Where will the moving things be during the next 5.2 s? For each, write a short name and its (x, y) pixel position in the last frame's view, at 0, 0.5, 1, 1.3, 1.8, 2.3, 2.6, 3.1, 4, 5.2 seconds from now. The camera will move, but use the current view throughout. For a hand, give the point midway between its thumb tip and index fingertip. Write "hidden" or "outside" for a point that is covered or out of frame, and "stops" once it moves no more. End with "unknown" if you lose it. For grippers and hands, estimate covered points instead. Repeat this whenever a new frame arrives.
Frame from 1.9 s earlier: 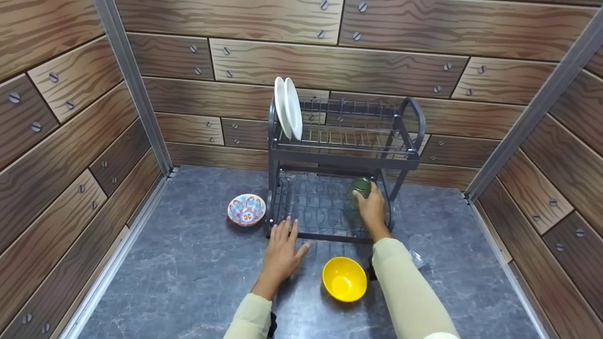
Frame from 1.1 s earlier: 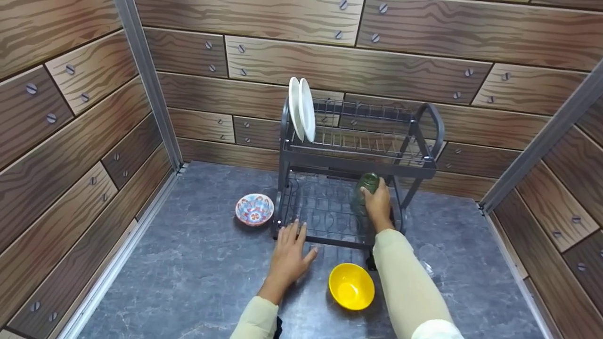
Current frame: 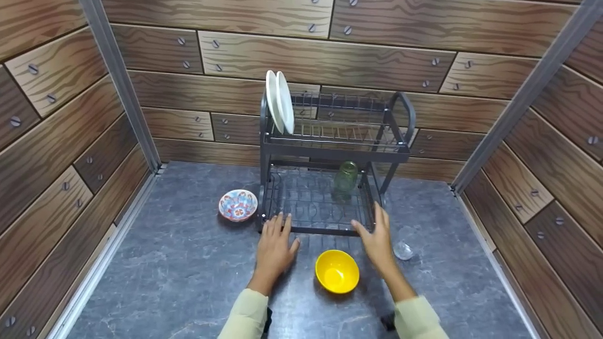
clear glass: (402, 252) (402, 252) (402, 252) (402, 252) (403, 252) (408, 246) (384, 239) (349, 250) (309, 227) (300, 197)
left hand: (303, 230) (302, 231) (302, 231) (302, 232) (302, 232) (303, 224) (320, 231) (336, 249) (315, 222) (315, 199)
right hand: (372, 215) (417, 243) (419, 240) (418, 241) (416, 239) (414, 236) (398, 235) (370, 248) (369, 231) (363, 234)

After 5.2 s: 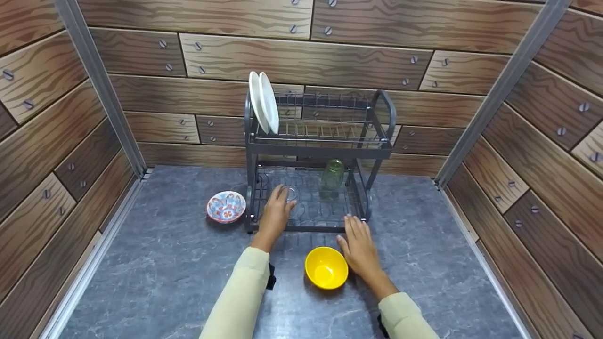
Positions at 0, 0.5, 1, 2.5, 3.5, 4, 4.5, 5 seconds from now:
clear glass: (287, 196) (287, 193) (286, 182) (286, 168) stops
yellow bowl: (326, 268) (326, 268) (326, 268) (326, 268) (326, 268) (330, 267) (330, 267) (313, 264)
left hand: (302, 198) (300, 196) (300, 184) (296, 170) (314, 217) (340, 262) (343, 272) (327, 268)

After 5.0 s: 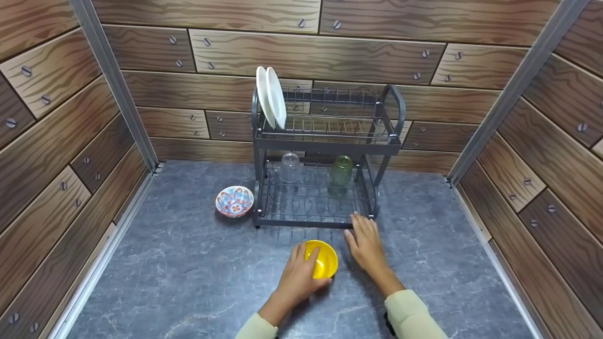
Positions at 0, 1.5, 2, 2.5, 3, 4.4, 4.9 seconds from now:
yellow bowl: (319, 260) (308, 254) (309, 257) (304, 257) (295, 254) (284, 257) (290, 257)
left hand: (333, 264) (330, 252) (323, 247) (318, 248) (318, 253) (314, 259) (314, 261)

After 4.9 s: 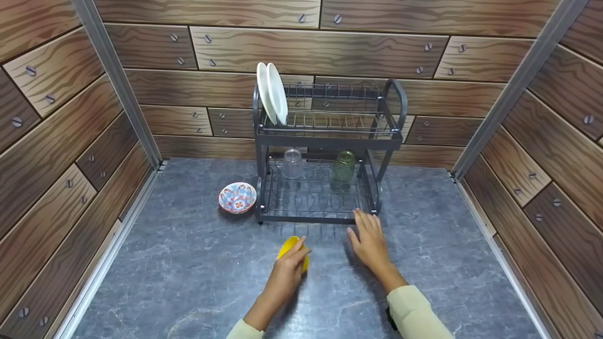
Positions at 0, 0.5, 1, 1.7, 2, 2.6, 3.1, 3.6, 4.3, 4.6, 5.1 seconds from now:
yellow bowl: (293, 252) (298, 259) (296, 256) (295, 251) (286, 250) (285, 247) (300, 234) (329, 203) (349, 189) (355, 190) (354, 192)
left hand: (317, 256) (310, 251) (304, 251) (310, 256) (309, 254) (312, 253) (321, 239) (340, 203) (359, 186) (365, 184) (365, 188)

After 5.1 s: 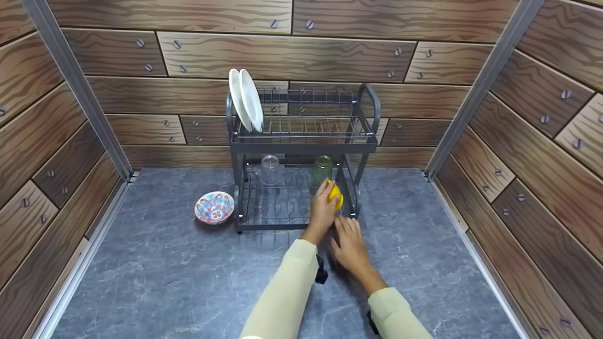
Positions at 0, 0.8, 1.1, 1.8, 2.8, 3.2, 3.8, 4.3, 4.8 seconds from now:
colorful patterned bowl: (214, 207) (214, 207) (214, 207) (214, 207) (214, 207) (214, 208) (212, 213) (207, 237) (231, 253)
left hand: (344, 191) (346, 195) (345, 194) (285, 203) (215, 218) (214, 218) (213, 224) (207, 248) (229, 263)

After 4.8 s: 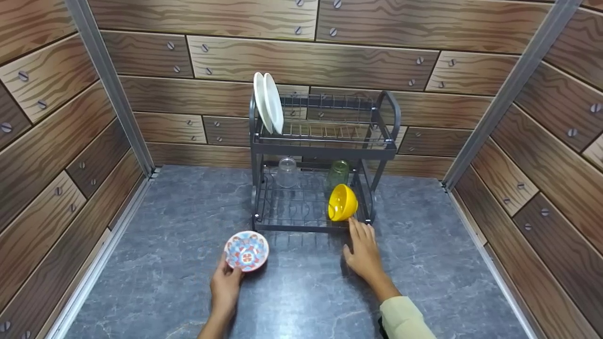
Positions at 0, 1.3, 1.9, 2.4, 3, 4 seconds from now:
colorful patterned bowl: (246, 251) (276, 250) (275, 249) (285, 254) (283, 254) (304, 231)
left hand: (243, 261) (298, 263) (302, 263) (306, 255) (311, 261) (315, 230)

